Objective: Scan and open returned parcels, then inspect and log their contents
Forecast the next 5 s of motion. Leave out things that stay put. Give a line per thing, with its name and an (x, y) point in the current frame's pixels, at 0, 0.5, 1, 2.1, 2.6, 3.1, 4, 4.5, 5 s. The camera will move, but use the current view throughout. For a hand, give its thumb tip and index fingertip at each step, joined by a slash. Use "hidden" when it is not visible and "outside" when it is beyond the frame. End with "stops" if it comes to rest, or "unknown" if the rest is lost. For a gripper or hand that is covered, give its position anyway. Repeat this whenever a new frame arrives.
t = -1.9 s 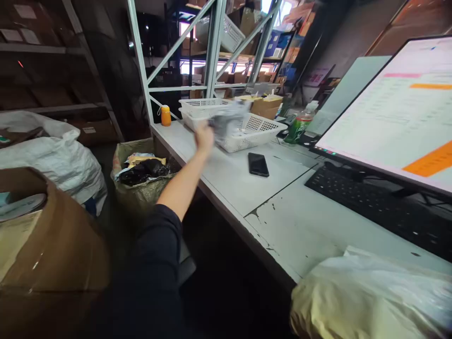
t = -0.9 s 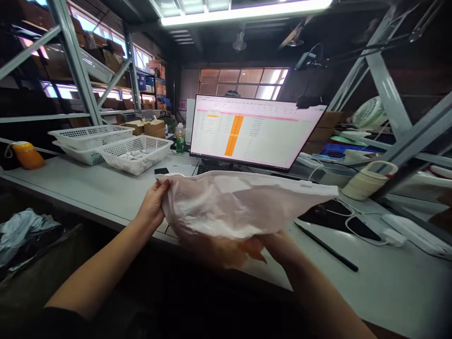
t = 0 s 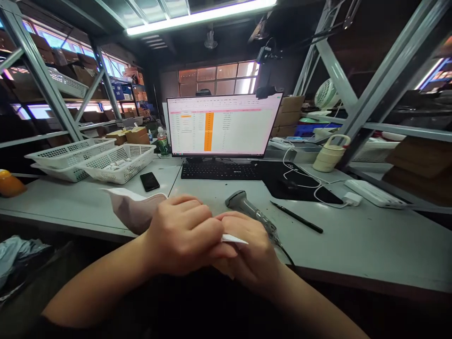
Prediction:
white and yellow zip bag: (152, 213) (233, 236) (204, 227) (222, 234) (225, 274) (187, 248) (170, 244) stops
black bra with tags: hidden hidden hidden hidden hidden (221, 221) (200, 214) (185, 218) (209, 210)
left hand: (228, 250)/(217, 233) (170, 193)/(164, 198) (168, 193)/(157, 197) (196, 228)/(172, 226) (197, 200)/(196, 180) (164, 189)/(159, 194) (182, 198)/(197, 202) (200, 231)/(194, 208) (186, 232)/(177, 215)
right hand: (218, 239)/(216, 250) (273, 207)/(269, 229) (237, 214)/(222, 196) (205, 234)/(210, 240) unknown

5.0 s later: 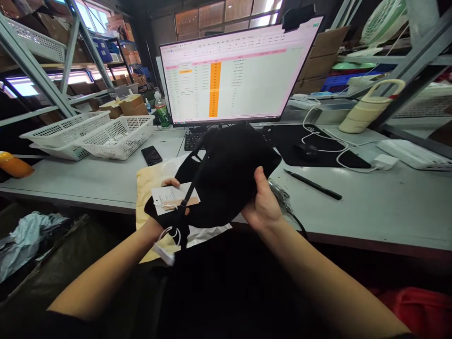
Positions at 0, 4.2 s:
black bra with tags: (215, 181) (204, 185)
left hand: (190, 205)/(180, 188) (149, 217)/(145, 214)

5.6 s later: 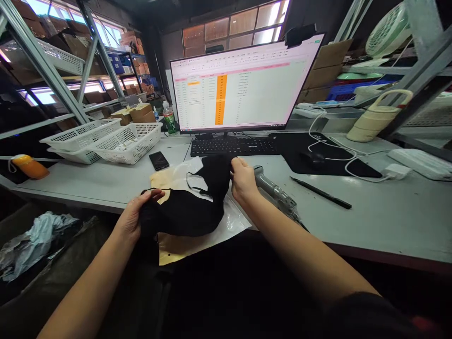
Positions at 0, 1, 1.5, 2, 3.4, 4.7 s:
black bra with tags: (191, 202) (189, 213) (191, 211) (191, 208) (196, 211) (203, 185)
left hand: (152, 192)/(157, 194) (125, 262)/(124, 255) (96, 254)/(98, 248) (84, 223)/(92, 221) (216, 182)/(218, 180) (164, 185)/(154, 176)
right hand: (229, 162)/(234, 165) (237, 194)/(218, 181) (235, 194)/(222, 187) (237, 195)/(219, 184) (219, 192)/(218, 171) (212, 170)/(203, 166)

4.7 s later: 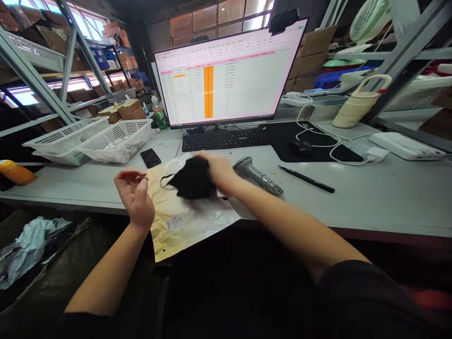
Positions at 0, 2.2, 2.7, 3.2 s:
white and yellow zip bag: (187, 209) (176, 205) (167, 198) (168, 207)
black bra with tags: (194, 179) hidden (213, 209) (224, 218)
left hand: (152, 182)/(141, 173) (194, 165)/(195, 153) (202, 172)/(207, 165) (206, 187)/(207, 181)

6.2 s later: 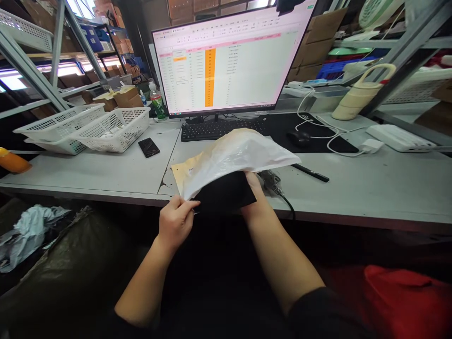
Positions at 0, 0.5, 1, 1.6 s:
white and yellow zip bag: (230, 160) (205, 173) (202, 175) (162, 190)
left hand: (187, 205)/(199, 201) (200, 212)/(215, 203) (173, 208)/(180, 203) (77, 161)/(61, 157)
right hand: (217, 160)/(208, 162) (196, 168)/(199, 173) (206, 196)/(205, 198) (222, 152)/(219, 154)

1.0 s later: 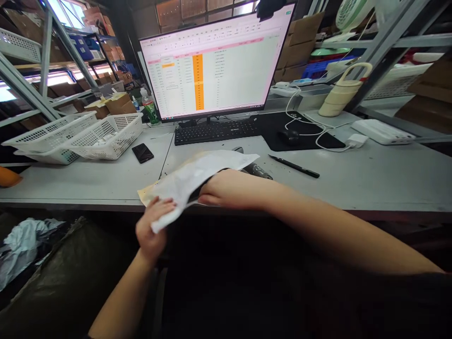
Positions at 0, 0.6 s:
white and yellow zip bag: (194, 179) (154, 197)
left hand: (167, 214)/(174, 208) (65, 172)/(49, 168)
right hand: (199, 199)/(198, 201) (209, 156)/(207, 158)

